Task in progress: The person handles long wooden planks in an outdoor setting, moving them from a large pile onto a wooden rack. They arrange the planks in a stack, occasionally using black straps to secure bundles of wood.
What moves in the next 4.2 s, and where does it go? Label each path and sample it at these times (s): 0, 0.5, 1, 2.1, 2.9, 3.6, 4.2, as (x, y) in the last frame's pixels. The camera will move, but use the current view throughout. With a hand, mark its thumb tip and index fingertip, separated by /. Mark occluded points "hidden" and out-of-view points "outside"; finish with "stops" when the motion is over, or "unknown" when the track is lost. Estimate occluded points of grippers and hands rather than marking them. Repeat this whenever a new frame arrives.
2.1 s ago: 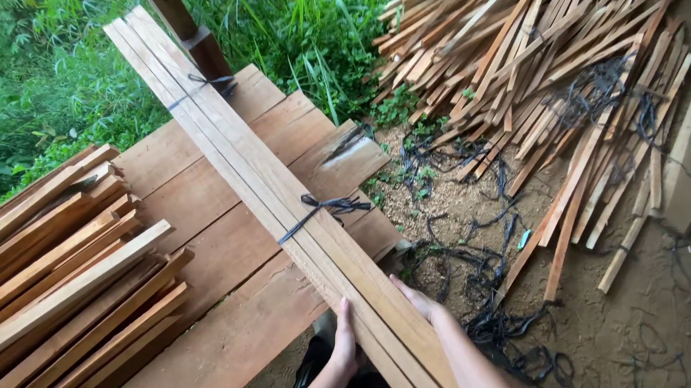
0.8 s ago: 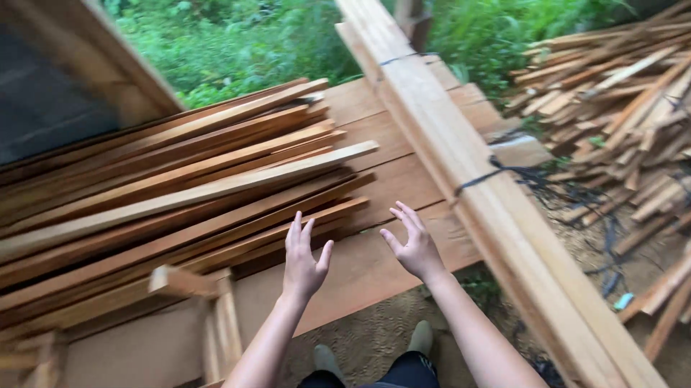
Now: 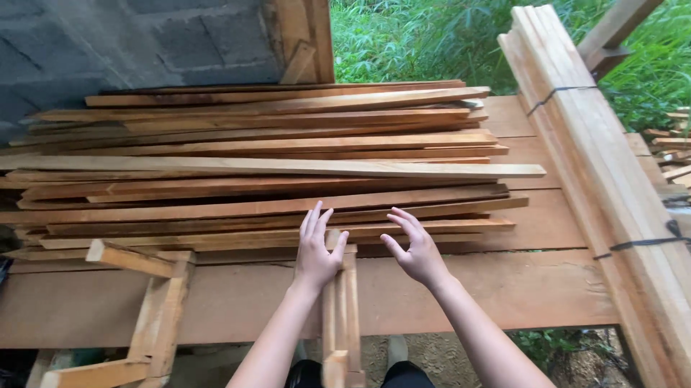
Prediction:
long reddish-tan wooden plank: (265, 207) (265, 207) (265, 207) (302, 237) (288, 290) (299, 280) (285, 326)
left hand: (346, 234)/(330, 209) (255, 236)/(247, 216) (235, 234)/(225, 202) (220, 223)/(222, 214) (217, 295)/(209, 279) (238, 278)/(241, 271) (230, 329)/(222, 310)
right hand: (384, 239)/(390, 217) (294, 219)/(304, 200) (287, 229)/(298, 201) (305, 226)/(305, 214) (267, 290)/(287, 267) (287, 281)/(292, 261) (264, 327)/(281, 310)

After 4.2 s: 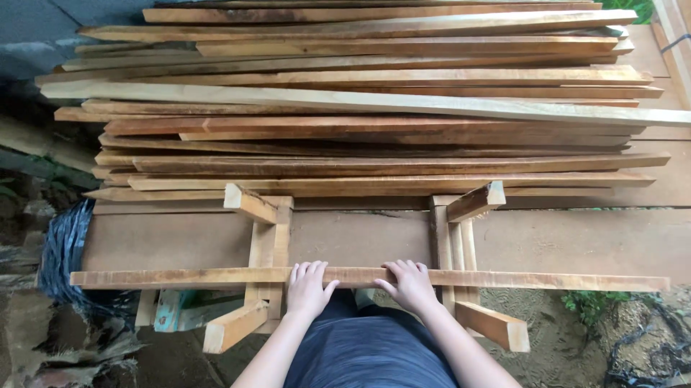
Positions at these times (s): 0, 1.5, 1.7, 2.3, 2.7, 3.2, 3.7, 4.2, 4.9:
long reddish-tan wooden plank: (365, 277) (367, 296) (366, 294) (362, 293) stops
brown and orange wooden plank: (391, 166) (391, 166) (391, 166) (391, 166) (391, 166) (391, 166) (391, 166) (371, 151) (368, 249)
left hand: (336, 281)/(323, 261) (339, 299)/(332, 284) (342, 303)/(333, 286) (338, 304)/(332, 282) (334, 301)/(329, 283) (347, 270)/(334, 267) (329, 184)/(324, 161) (322, 161)/(320, 141) (339, 261)/(329, 239)
right hand: (376, 281)/(386, 265) (379, 300)/(397, 290) (381, 304)/(397, 290) (373, 293)/(392, 282) (372, 293)/(394, 292) (375, 265)/(385, 264) (392, 180)/(406, 156) (406, 164)/(421, 151) (377, 262)/(386, 241)

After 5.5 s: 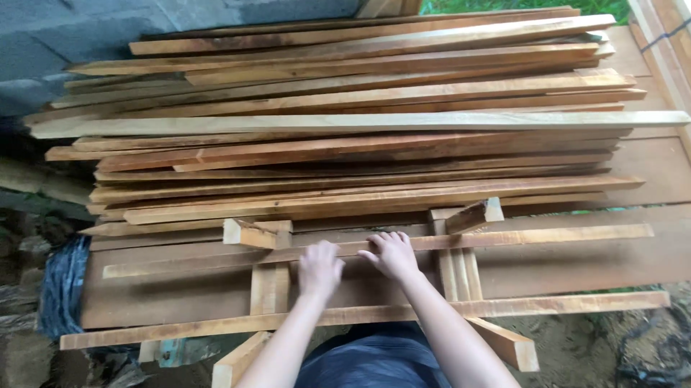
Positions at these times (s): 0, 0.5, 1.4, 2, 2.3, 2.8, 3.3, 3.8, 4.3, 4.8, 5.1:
brown and orange wooden plank: (378, 247) (375, 275) (365, 296) (370, 299) stops
pale yellow wooden plank: (383, 200) (383, 200) (383, 200) (383, 200) (383, 200) (383, 200) (383, 200) (370, 203) (362, 177) (355, 264) (364, 262)
left hand: (341, 263)/(333, 249) (354, 320)/(359, 312) (354, 323)/(357, 313) (354, 322)/(357, 314) (354, 322)/(356, 317) (361, 310)/(357, 309) (322, 232)/(313, 197) (309, 218)/(310, 206) (300, 193)/(293, 174) (332, 284)/(319, 257) (330, 275)/(321, 256)
right hand: (360, 253)/(371, 240) (360, 280)/(369, 267) (354, 297)/(369, 288) (354, 303)/(369, 288) (353, 306)/(372, 293) (354, 291)/(368, 286) (387, 221)/(397, 190) (390, 218)/(393, 194) (400, 188)/(405, 178) (397, 280)/(407, 254) (378, 277)/(387, 256)

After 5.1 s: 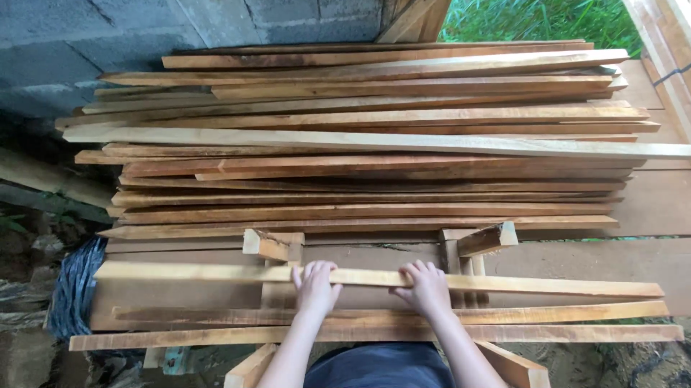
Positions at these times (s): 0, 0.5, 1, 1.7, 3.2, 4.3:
pale yellow wooden plank: (378, 278) (391, 265) (386, 290) (388, 296) stops
tan plank with pointed tip: (358, 225) (358, 225) (358, 225) (358, 225) (358, 225) (385, 253)
left hand: (343, 289)/(335, 270) (357, 288)/(345, 262) (367, 336)/(371, 323) (366, 340)/(372, 328) (328, 237)/(329, 245) (311, 246)/(326, 244)
right hand: (391, 294)/(402, 273) (374, 269)/(387, 249) (373, 293)/(382, 280) (371, 300)/(385, 289) (410, 233)/(409, 238) (502, 244)/(483, 237)

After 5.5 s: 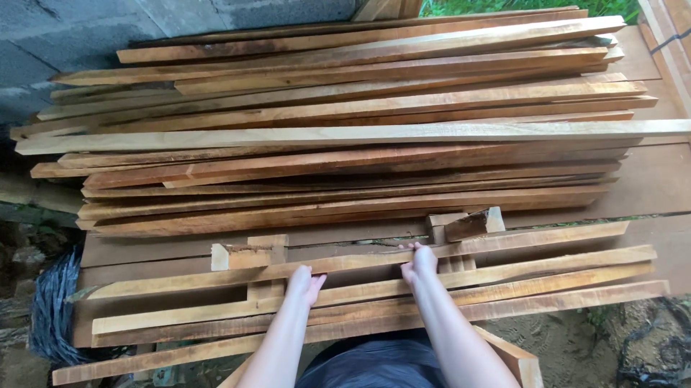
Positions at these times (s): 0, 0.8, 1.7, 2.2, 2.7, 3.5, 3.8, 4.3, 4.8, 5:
long reddish-tan wooden plank: (367, 325) (367, 325) (367, 325) (369, 321) (364, 309) (364, 303) (366, 301) (365, 302) (369, 306) (366, 312)
brown and orange wooden plank: (378, 308) (378, 308) (378, 308) (378, 306) (373, 295) (372, 287) (374, 285) (374, 286) (378, 289) (377, 295)
pale yellow wooden plank: (377, 290) (377, 290) (377, 290) (379, 287) (373, 277) (372, 272) (375, 270) (374, 270) (378, 273) (377, 278)
tan plank with pointed tip: (356, 262) (357, 262) (360, 265) (359, 276) (354, 267) (353, 262) (356, 260) (355, 260) (359, 263) (358, 267)
left hand: (312, 267)/(317, 261) (313, 265)/(315, 264) (333, 303)/(339, 321) (352, 345)/(331, 282) (341, 323)/(332, 274) (344, 319)/(336, 268) (345, 318)/(336, 267) (346, 318)/(334, 267) (355, 322)/(333, 268) (350, 326)/(336, 272)
right hand: (416, 240)/(415, 242) (415, 241)/(411, 244) (364, 275)/(380, 251) (365, 306)/(382, 259) (377, 321)/(373, 265) (370, 312)/(369, 258) (368, 313)/(369, 258) (361, 305)/(369, 254) (348, 272)/(373, 253) (349, 278)/(376, 262)

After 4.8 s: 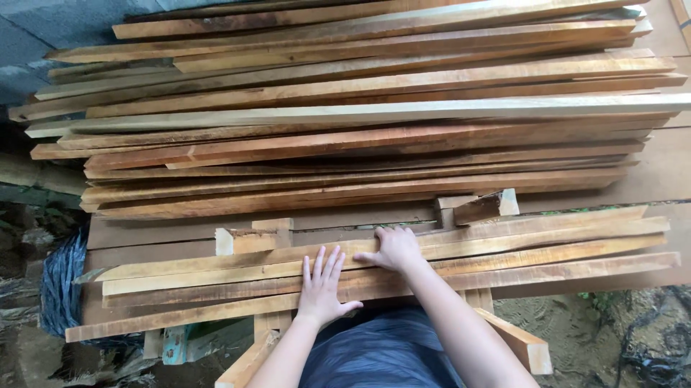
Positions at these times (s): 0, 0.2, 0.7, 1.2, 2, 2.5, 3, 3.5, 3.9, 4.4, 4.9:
long reddish-tan wooden plank: (375, 291) (372, 297) (375, 302) (374, 308) (371, 307) (372, 303) (371, 307) (369, 315) (361, 313) stops
brown and orange wooden plank: (384, 275) (383, 281) (387, 287) (386, 291) (384, 290) (385, 288) (384, 292) (380, 300) (372, 298) stops
pale yellow wooden plank: (384, 259) (383, 263) (387, 270) (386, 275) (384, 273) (386, 272) (384, 276) (380, 283) (372, 279) stops
tan plank with pointed tip: (366, 248) (365, 251) (368, 258) (367, 262) (365, 262) (368, 257) (366, 262) (360, 270) (359, 264) stops
left hand: (361, 307)/(340, 252) (355, 311)/(342, 256) (355, 316)/(343, 262) (355, 322)/(341, 268) (350, 320)/(344, 266) (351, 316)/(339, 252) (350, 320)/(343, 253) (352, 330)/(341, 263) (349, 328)/(339, 276) (346, 324)/(340, 280) (350, 324)/(340, 283)
right hand: (355, 257)/(381, 238) (356, 263)/(383, 247) (358, 273)/(385, 255) (355, 279)/(382, 257) (358, 272)/(383, 255) (361, 274)/(382, 250) (360, 281)/(380, 256) (360, 286)/(377, 259) (359, 281)/(377, 256) (360, 268)/(376, 259) (357, 275)/(372, 251)

